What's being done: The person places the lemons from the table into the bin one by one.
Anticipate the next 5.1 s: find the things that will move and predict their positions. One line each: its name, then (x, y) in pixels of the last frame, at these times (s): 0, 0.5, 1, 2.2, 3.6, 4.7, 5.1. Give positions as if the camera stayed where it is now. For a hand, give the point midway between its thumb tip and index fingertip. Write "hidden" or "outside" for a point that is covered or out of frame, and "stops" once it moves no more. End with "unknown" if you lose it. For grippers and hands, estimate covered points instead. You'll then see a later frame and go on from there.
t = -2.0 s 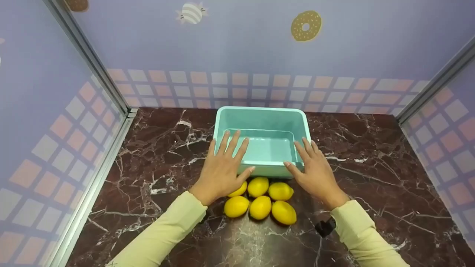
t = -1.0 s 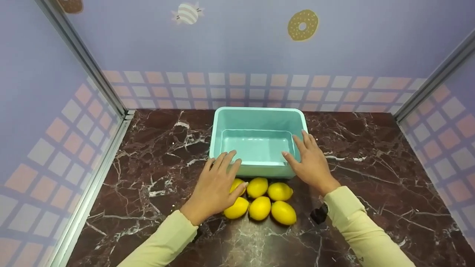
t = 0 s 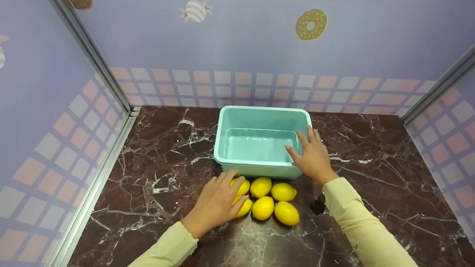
left hand: (243, 184) (242, 190) (242, 193) (243, 197) (245, 202) stops

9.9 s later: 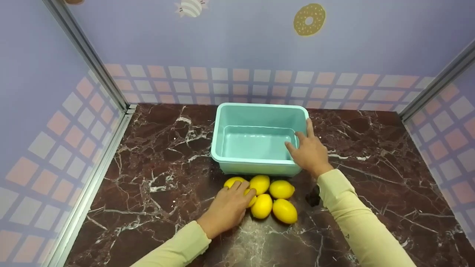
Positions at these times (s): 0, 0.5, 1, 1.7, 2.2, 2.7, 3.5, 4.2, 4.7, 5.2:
yellow lemon: (245, 199) (247, 198) (248, 197) (251, 194) (253, 192) (254, 189) (256, 187) (257, 184) (258, 181) (258, 178)
left hand: (246, 195) (247, 196) (248, 194) (254, 192) (256, 190) (257, 186) (258, 185) (258, 182) (258, 180) (259, 176)

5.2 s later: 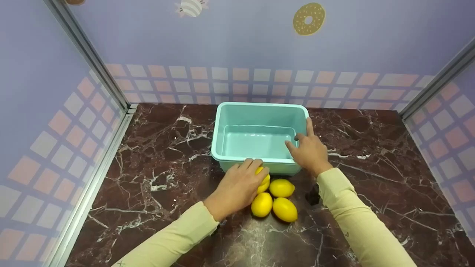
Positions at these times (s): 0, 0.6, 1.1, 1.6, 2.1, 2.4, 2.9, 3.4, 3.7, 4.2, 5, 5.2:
yellow lemon: (258, 177) (260, 173) (260, 171) (261, 167) (261, 165) (262, 164) (262, 160) (264, 157) (265, 155) (265, 153) (268, 149) (268, 148)
left hand: (259, 174) (259, 170) (260, 169) (259, 165) (262, 162) (261, 161) (262, 158) (263, 155) (264, 154) (265, 151) (268, 148) (268, 147)

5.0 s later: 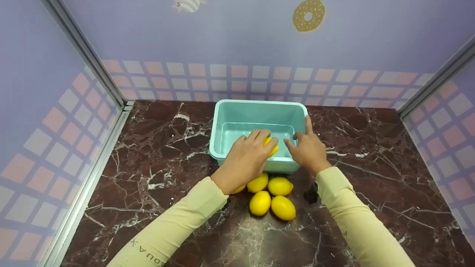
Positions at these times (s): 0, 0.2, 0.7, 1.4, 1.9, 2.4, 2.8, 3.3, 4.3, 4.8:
yellow lemon: (267, 147) (268, 146) (268, 145) (270, 141) (270, 139) (270, 137) (272, 135) (273, 133) (272, 129) (269, 126)
left hand: (267, 146) (266, 146) (267, 144) (269, 140) (271, 138) (271, 136) (271, 133) (272, 131) (272, 129) (270, 126)

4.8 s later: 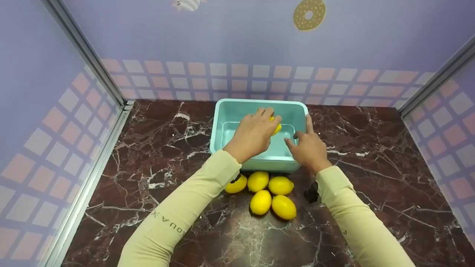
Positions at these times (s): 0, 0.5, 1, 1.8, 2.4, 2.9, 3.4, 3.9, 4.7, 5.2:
yellow lemon: (270, 126) (270, 124) (270, 123) (272, 122) (274, 122) (273, 144) stops

